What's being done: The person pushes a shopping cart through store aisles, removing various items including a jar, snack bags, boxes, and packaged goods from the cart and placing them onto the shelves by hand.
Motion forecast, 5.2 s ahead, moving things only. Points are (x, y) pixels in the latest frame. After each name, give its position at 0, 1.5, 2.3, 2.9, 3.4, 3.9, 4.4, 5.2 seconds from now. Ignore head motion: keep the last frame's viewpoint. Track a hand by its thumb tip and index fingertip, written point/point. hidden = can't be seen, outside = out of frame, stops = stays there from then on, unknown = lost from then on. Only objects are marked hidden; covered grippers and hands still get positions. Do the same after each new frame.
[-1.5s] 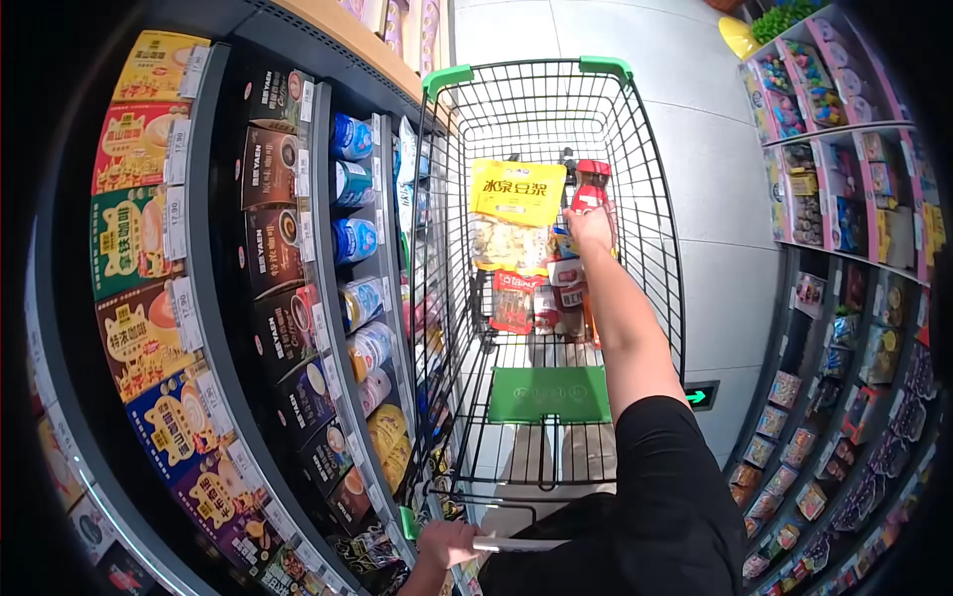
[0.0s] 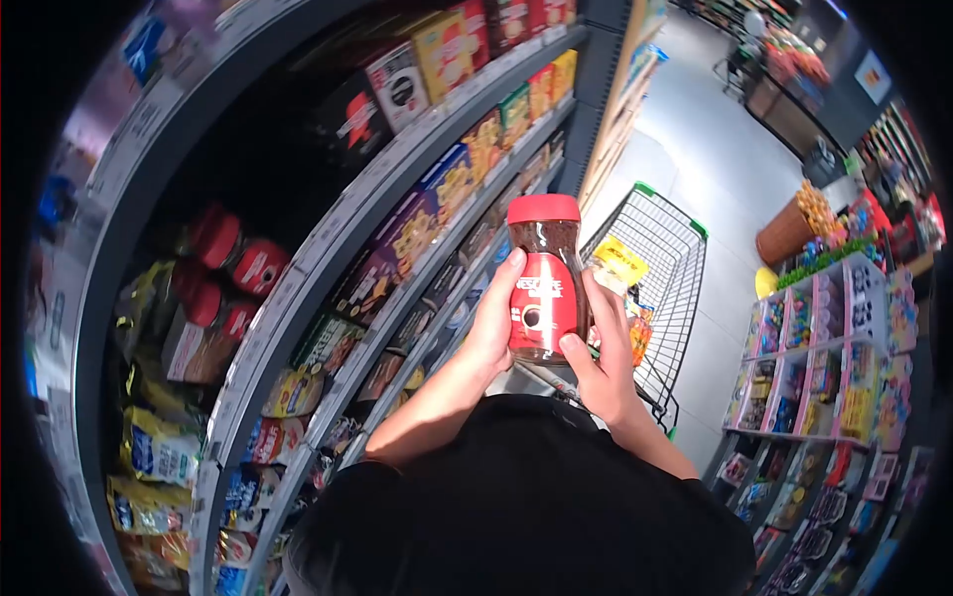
wire shopping cart with green trim: (643, 298) (643, 298) (643, 298) (643, 298) (639, 304) (651, 293) (676, 265) (696, 196)
Nescafe coffee jar with red lid: (545, 280) (263, 170) (276, 178) (281, 184) (281, 184) (281, 184) (281, 184) hidden
left hand: (510, 251)/(549, 261) (282, 232)/(238, 190) (266, 255)/(226, 198) (339, 273)/(268, 210) (548, 375)/(554, 355) (555, 351)/(550, 347) (587, 305)/(583, 303) (645, 221)/(641, 220)
right hand: (558, 341)/(586, 275) (242, 229)/(255, 146) (262, 200)/(276, 155) (442, 312)/(434, 267) (618, 433)/(634, 423) (639, 415)/(642, 418) (671, 368)/(672, 372) (711, 276)/(715, 283)

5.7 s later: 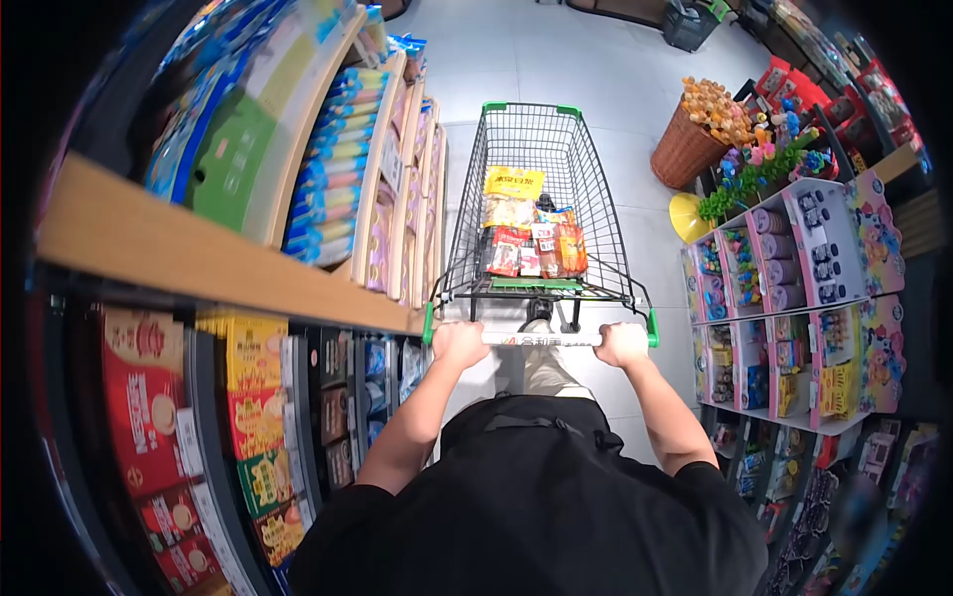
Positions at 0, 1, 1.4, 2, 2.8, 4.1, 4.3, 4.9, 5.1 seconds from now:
wire shopping cart with green trim: (536, 221) (536, 87) (534, 70) (530, 62) (525, 60) (506, 32) stops
blue and orange bag of ice pops: hidden hidden hidden (548, 56) (547, 71) outside outside outside outside
left hand: (482, 340)/(475, 338) (488, 119)/(483, 121) (488, 89)/(483, 92) (492, 63)/(492, 59) (488, 54)/(485, 52) outside outside outside outside
right hand: (598, 345)/(607, 342) (581, 120)/(584, 124) (573, 92)/(578, 96) (549, 57)/(556, 62) (540, 68)/(540, 71) outside outside outside outside

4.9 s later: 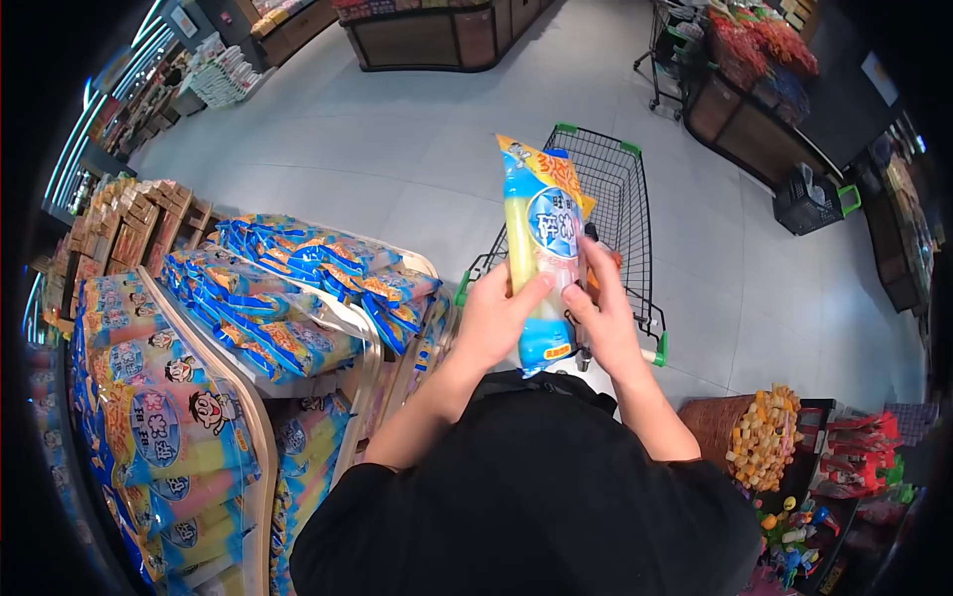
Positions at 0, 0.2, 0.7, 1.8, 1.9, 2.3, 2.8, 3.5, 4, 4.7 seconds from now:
blue and orange bag of ice pops: (545, 253) (583, 249) (573, 260) (350, 416) (345, 403) (322, 382) (315, 396) (312, 389) stops
left hand: (545, 275)/(546, 263) (564, 306)/(557, 270) (548, 343)/(546, 307) (344, 429)/(318, 414) (337, 422)/(314, 409) (335, 402)/(323, 397) (329, 414)/(321, 414) (326, 424)/(320, 429) (493, 355)/(476, 334) (521, 325)/(511, 320)
right hand: (558, 291)/(584, 238) (612, 276)/(575, 246) (625, 300)/(567, 256) (349, 415)/(322, 397) (342, 401)/(315, 387) (326, 383)/(318, 366) (327, 397)/(320, 388) (392, 366)/(392, 353) (605, 330)/(616, 317) (634, 358)/(633, 356)

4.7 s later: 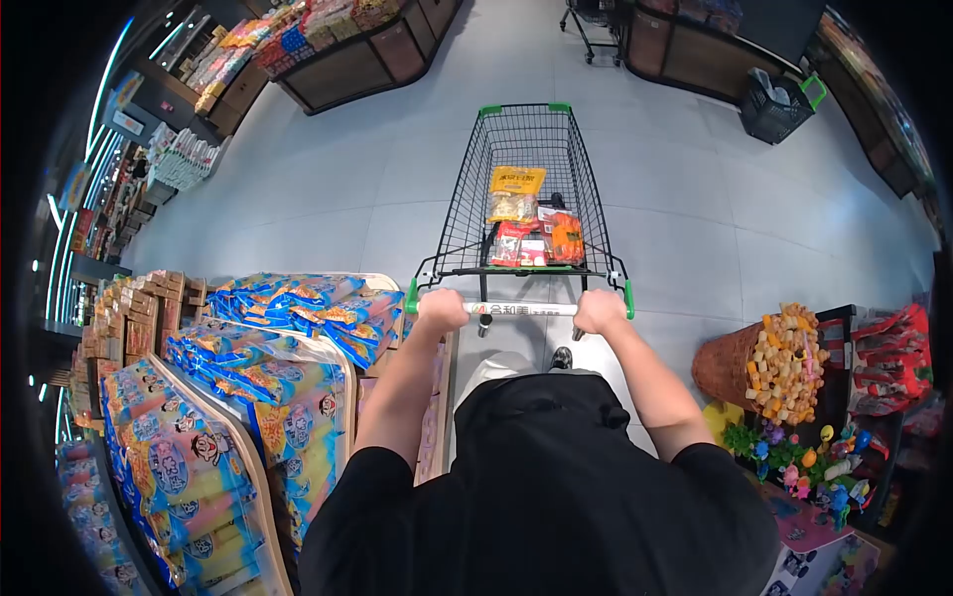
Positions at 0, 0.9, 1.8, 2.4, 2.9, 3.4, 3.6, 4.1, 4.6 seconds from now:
wire shopping cart with green trim: (526, 209) (535, 345) (527, 548) outside outside outside outside outside outside
left hand: (462, 313)/(455, 311) (469, 474)/(465, 465) outside outside outside stops
right hand: (586, 316)/(589, 314) (585, 483)/(596, 476) outside outside outside outside outside (511, 577)/(523, 573) (499, 571)/(508, 563)

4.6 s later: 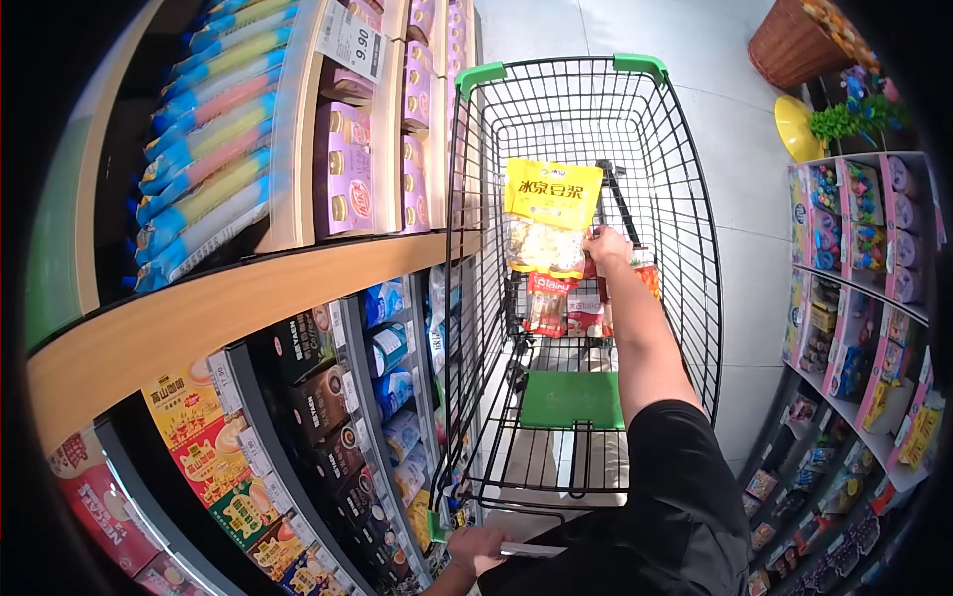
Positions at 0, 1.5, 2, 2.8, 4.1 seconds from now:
wire shopping cart with green trim: (578, 291) (503, 422) stops
red Nescafe 1+2 box: (591, 253) (314, 579) outside outside outside
left hand: (508, 538)/(498, 542) outside/(298, 579) outside outside outside
right hand: (582, 243)/(595, 232) outside outside outside outside

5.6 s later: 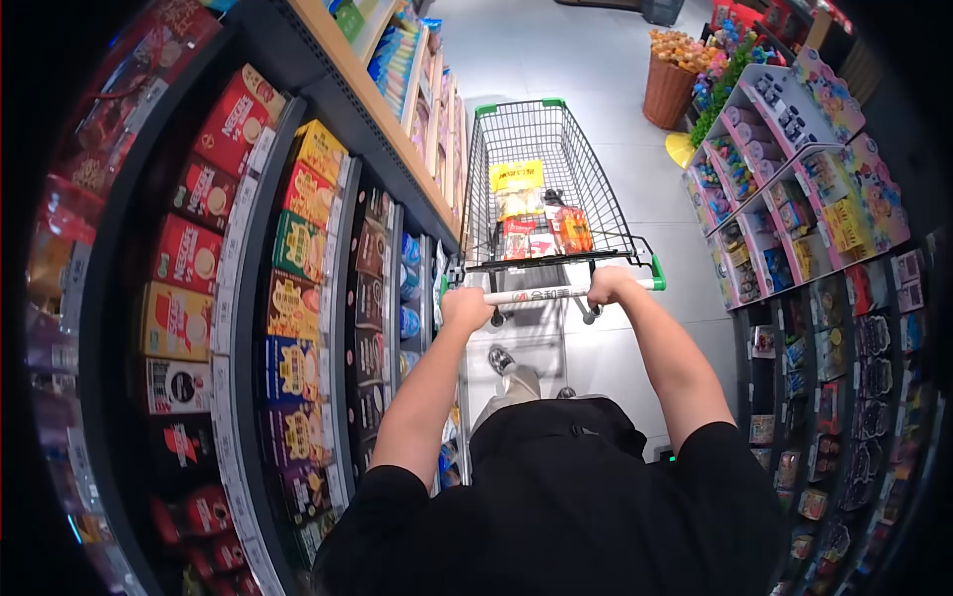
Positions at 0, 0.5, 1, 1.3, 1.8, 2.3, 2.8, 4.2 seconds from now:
wire shopping cart with green trim: (539, 206) (551, 284) (542, 382) (534, 419) (544, 431) (548, 401) (545, 394) (503, 573)
Taikoo sugar cube box: (541, 243) (541, 243) (541, 243) (541, 243) (541, 243) (547, 403) (551, 405) (525, 537)
left hand: (489, 307)/(479, 304) (491, 400)/(480, 398) (485, 488)/(476, 485) (482, 520)/(473, 516) (483, 532)/(478, 535) (494, 544)/(491, 544) (488, 535)/(486, 546) outside
right hand: (594, 306)/(602, 298) (597, 407)/(604, 400) (589, 491)/(596, 483) (580, 525)/(587, 517) (551, 512)/(556, 502) (544, 414)/(547, 394) (543, 412)/(545, 394) outside

